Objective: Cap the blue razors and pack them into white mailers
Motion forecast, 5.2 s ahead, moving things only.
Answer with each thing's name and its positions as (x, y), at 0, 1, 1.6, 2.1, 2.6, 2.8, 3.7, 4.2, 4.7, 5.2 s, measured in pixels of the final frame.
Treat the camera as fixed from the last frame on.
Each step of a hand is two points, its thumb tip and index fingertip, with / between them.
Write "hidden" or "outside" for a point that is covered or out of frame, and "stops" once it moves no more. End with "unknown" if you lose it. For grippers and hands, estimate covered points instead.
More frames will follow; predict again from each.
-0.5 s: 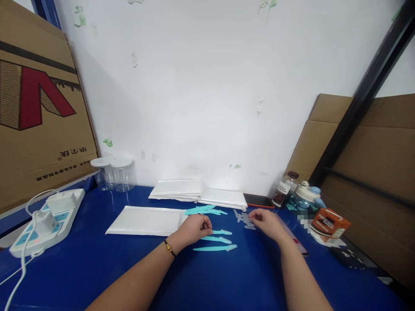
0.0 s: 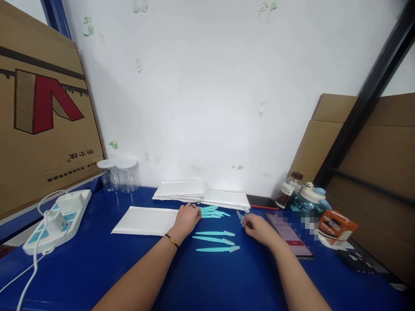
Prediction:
blue razor: (205, 214) (217, 217) (219, 236) (219, 236) hidden hidden hidden hidden hidden hidden
blue razor: hidden hidden hidden (214, 218) (217, 217) (219, 220) (216, 230) (216, 230) hidden hidden
clear razor cap: hidden hidden hidden (249, 220) (236, 218) (235, 221) hidden hidden hidden hidden
left hand: (200, 216)/(199, 217) (207, 217)/(207, 219) (204, 217)/(203, 217) (204, 217)/(203, 219) (206, 217)/(207, 219) (208, 219)/(208, 221) (196, 216)/(196, 216) (201, 214)/(201, 216) (200, 216)/(202, 219) (203, 217)/(203, 220)
right hand: (247, 227)/(245, 228) (233, 219)/(231, 218) (256, 220)/(252, 219) (253, 225)/(251, 221) (238, 219)/(236, 219) (236, 222)/(234, 222) (245, 222)/(240, 221) (248, 225)/(244, 222) (243, 213)/(242, 211) (238, 213)/(236, 216)

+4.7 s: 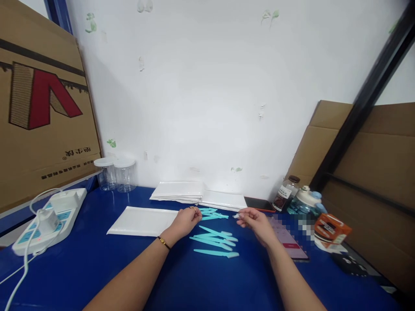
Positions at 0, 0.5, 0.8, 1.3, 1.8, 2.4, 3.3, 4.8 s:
blue razor: (210, 218) (213, 219) (215, 224) (211, 229) hidden hidden hidden hidden
blue razor: hidden hidden hidden hidden (206, 219) (213, 218) (215, 222) hidden
clear razor cap: (236, 216) (232, 217) (227, 224) hidden hidden hidden hidden hidden
clear razor cap: hidden hidden hidden hidden (239, 225) (236, 225) (227, 221) hidden
left hand: (199, 218)/(200, 220) (201, 218)/(201, 221) (203, 223)/(203, 225) (203, 218)/(204, 214) (200, 218)/(199, 220) (206, 217)/(205, 221) (208, 220)/(207, 223) (201, 224)/(202, 219)
right hand: (241, 215)/(240, 213) (236, 215)/(235, 218) (230, 223)/(230, 228) (254, 221)/(253, 222) (243, 228)/(242, 228) (240, 227)/(238, 228) (231, 223)/(229, 224) (235, 219)/(234, 222)

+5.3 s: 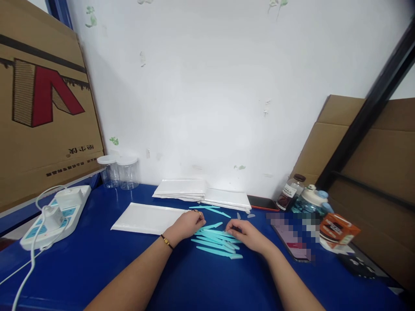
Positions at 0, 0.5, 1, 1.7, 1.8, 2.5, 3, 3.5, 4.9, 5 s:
blue razor: (219, 213) (219, 213) (219, 213) (221, 218) (221, 218) (226, 223) (220, 223) stops
blue razor: hidden hidden hidden hidden hidden (199, 210) (209, 209) (212, 213) (221, 219) (221, 219)
left hand: (205, 222)/(202, 226) (208, 224)/(206, 227) (212, 227)/(210, 230) (216, 217)/(217, 215) (216, 217)/(216, 217) (222, 224)/(223, 221) (201, 211)/(201, 208) (203, 212)/(204, 213) (214, 217)/(214, 218) (214, 217)/(214, 218)
right hand: (229, 230)/(228, 234) (233, 226)/(229, 226) (227, 230)/(224, 229) (242, 222)/(238, 221) (241, 225)/(240, 224) (232, 226)/(229, 222) (252, 217)/(247, 216) (248, 217)/(245, 218) (240, 223)/(236, 220) (238, 222)/(234, 219)

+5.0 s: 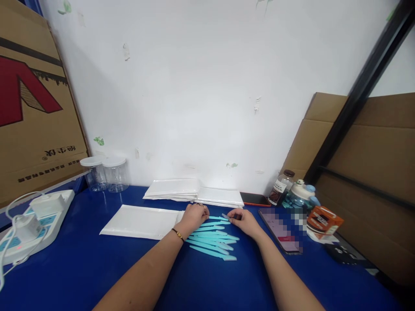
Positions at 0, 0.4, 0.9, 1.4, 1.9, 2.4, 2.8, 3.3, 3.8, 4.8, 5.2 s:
white padded mailer: (143, 222) (143, 222) (143, 222) (143, 222) (143, 222) (143, 222) (143, 222) (143, 222) (143, 222) (146, 223) (155, 231)
bunch of blue razors: (213, 241) (213, 241) (213, 241) (224, 231) (227, 228) (226, 227) (220, 226) (229, 212) (219, 233) (243, 240) (234, 226)
left hand: (207, 217)/(207, 218) (202, 215)/(203, 216) (212, 220)/(210, 214) (215, 246)/(217, 227) (217, 237)/(215, 229) (219, 238)/(215, 230) (215, 239)/(218, 229) (228, 223)/(227, 218) (229, 235)/(228, 227) (152, 248)/(167, 205) (164, 253)/(179, 215)
right hand: (231, 220)/(227, 218) (229, 217)/(226, 217) (226, 219)/(223, 218) (235, 208)/(233, 207) (241, 204)/(234, 208) (236, 206)/(230, 207) (226, 214)/(221, 213) (248, 196)/(240, 189) (212, 216)/(206, 220) (241, 223)/(244, 223) (236, 210)/(236, 211)

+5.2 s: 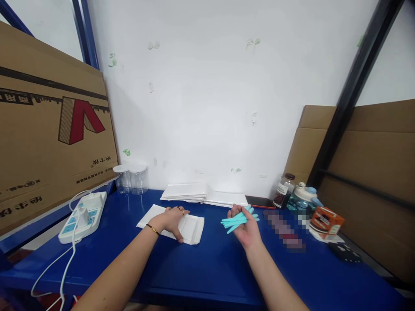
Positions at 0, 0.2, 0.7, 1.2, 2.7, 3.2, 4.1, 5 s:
white padded mailer: (172, 225) (173, 222) (198, 220) (201, 224) (220, 217) (220, 220) (223, 251) (225, 209)
bunch of blue razors: (238, 219) (234, 218) (238, 211) (221, 192) hidden hidden hidden hidden
left hand: (180, 241)/(191, 212) (185, 240)/(192, 219) (212, 230)/(213, 209) (222, 229)/(213, 191) (213, 203)/(215, 185) (214, 226)/(219, 224) (217, 284)/(220, 286) (197, 210)/(198, 207)
right hand: (239, 206)/(240, 207) (237, 206)/(235, 208) (239, 200)/(235, 205) (211, 191)/(210, 190) (229, 190)/(227, 182) (238, 234)/(232, 235) (233, 297)/(221, 288) unknown

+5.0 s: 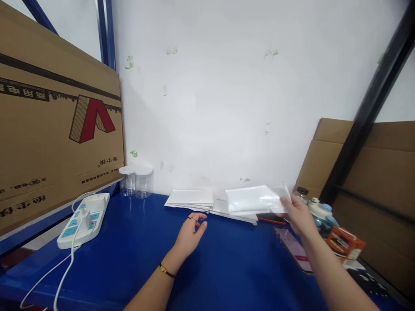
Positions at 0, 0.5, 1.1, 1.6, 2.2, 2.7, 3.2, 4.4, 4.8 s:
white padded mailer: (233, 221) (232, 206) (238, 206) stops
white padded mailer: (191, 197) (191, 197) (191, 195) (199, 214) (222, 194) (184, 200) hidden (170, 220) (170, 220)
bunch of blue razors: hidden hidden hidden hidden (233, 235) (238, 222) (230, 233) (237, 278) (237, 278)
blue razor: hidden hidden hidden hidden hidden hidden hidden (239, 262) (232, 232)
left hand: (206, 222)/(207, 218) (204, 231)/(206, 227) (206, 230)/(205, 225) (190, 202)/(202, 198) (233, 196)/(229, 187) (179, 191)/(187, 186) unknown

